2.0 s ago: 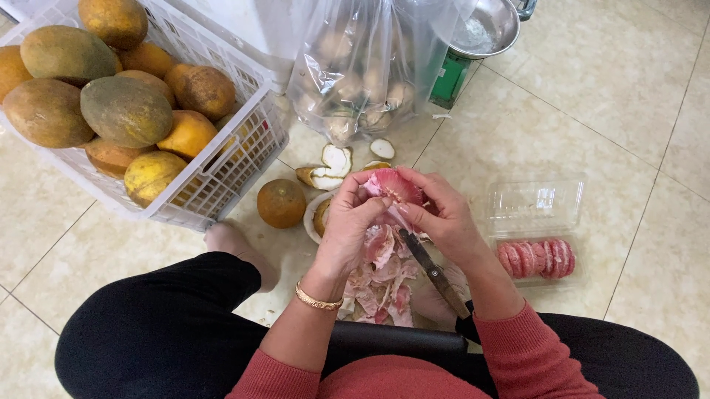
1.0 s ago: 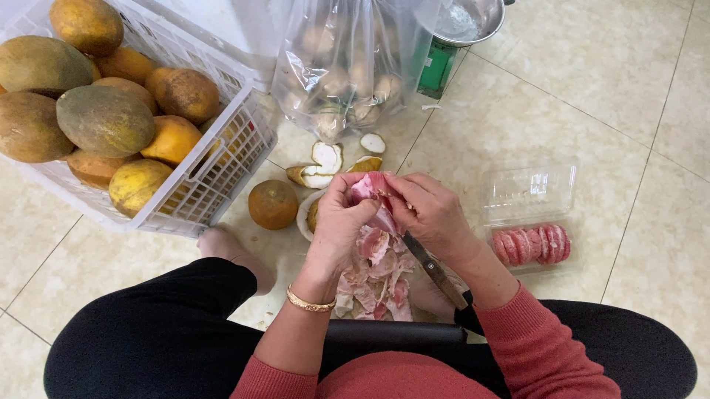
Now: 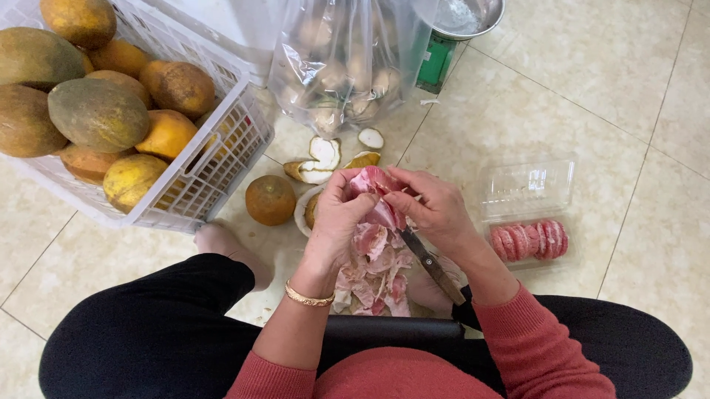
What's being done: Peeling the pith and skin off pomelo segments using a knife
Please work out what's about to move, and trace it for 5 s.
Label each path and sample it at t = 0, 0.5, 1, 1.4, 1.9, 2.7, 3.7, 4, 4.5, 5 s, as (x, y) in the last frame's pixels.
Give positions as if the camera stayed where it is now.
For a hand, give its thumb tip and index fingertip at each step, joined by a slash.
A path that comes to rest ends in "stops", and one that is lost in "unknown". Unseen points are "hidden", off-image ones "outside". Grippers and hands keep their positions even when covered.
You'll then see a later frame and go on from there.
left hand: (377, 199)/(370, 172) (377, 193)/(362, 166) (397, 209)/(359, 152) (395, 209)/(359, 149) (392, 207)/(356, 147) (390, 208)/(355, 144) stops
right hand: (390, 192)/(388, 170) (399, 190)/(394, 172) (395, 190)/(394, 172) (395, 193)/(393, 173) (394, 195)/(393, 172) (404, 193)/(395, 170) (400, 199)/(397, 166) (390, 208)/(392, 168) (399, 208)/(394, 168) (397, 211)/(391, 168)

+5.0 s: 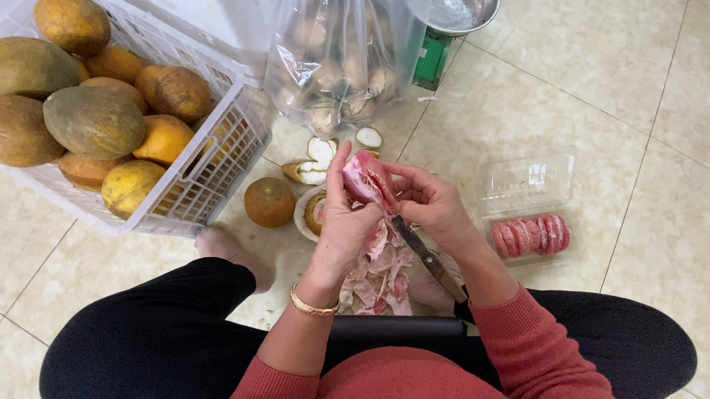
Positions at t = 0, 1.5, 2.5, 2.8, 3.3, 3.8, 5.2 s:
pink pomelo segment: (369, 180) (383, 193) (386, 201) (397, 203) (399, 199) (397, 198) (412, 212)
left hand: (383, 203)/(345, 139) (394, 229)/(385, 158) (382, 198)/(382, 177) (393, 203)/(389, 183) (390, 198)/(390, 188) (385, 198)/(389, 190) (387, 197)/(385, 193)
right hand: (393, 208)/(386, 165) (396, 182)/(391, 166) (398, 190)/(393, 176) (406, 189)/(398, 178) (407, 192)/(401, 182) (403, 193)/(397, 185) (409, 195)/(401, 184)

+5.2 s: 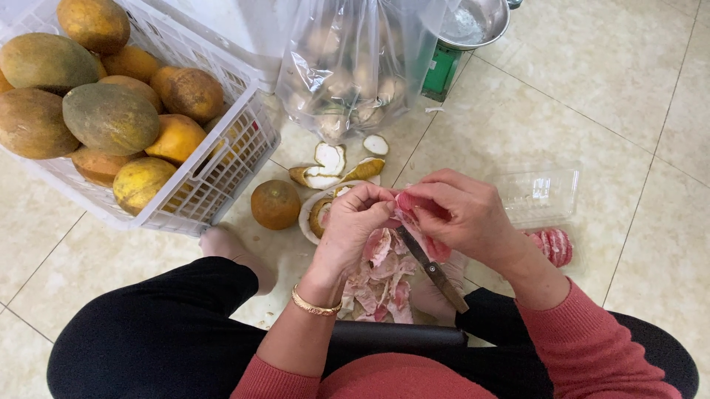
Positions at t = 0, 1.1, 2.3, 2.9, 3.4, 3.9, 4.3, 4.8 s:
pink pomelo segment: (419, 222) (420, 232) (403, 209) (399, 204) (398, 192) (402, 189) (387, 190) (395, 199)
left hand: (394, 206)/(392, 202) (395, 208)/(395, 205) (391, 204)/(390, 191) (387, 198)/(383, 188) (386, 196)/(379, 180) (390, 198)/(383, 183) (356, 186)/(351, 176) (366, 190)/(356, 179)
right hand: (418, 205)/(410, 193) (414, 201)/(403, 201) (402, 198)/(410, 194) (415, 198)/(422, 204) (417, 194)/(421, 194) (415, 185)/(422, 197) (442, 254)/(446, 267) (441, 184)/(402, 160)

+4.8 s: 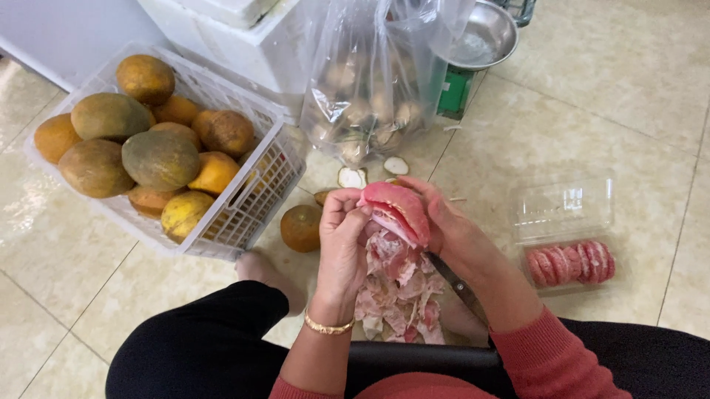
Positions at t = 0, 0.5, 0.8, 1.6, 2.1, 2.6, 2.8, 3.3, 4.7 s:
pink pomelo segment: (396, 212) (405, 205) (403, 205) (404, 207) (405, 208) (405, 207) (407, 208) (417, 201) (405, 200)
left hand: (368, 204)/(359, 195) (383, 206)/(380, 196) (394, 208)/(388, 201) (392, 210)/(392, 207) (395, 211)/(392, 208) (404, 215)/(400, 211) (404, 217)/(400, 214) (367, 228)/(366, 220) (406, 217)/(405, 214)
right hand: (435, 195)/(403, 173) (441, 184)/(398, 177) (434, 192)/(400, 177) (436, 189)/(398, 183) (435, 187)/(400, 184) (432, 191)/(402, 178) (438, 189)/(404, 181) (455, 176)/(405, 181) (431, 185)/(407, 170)

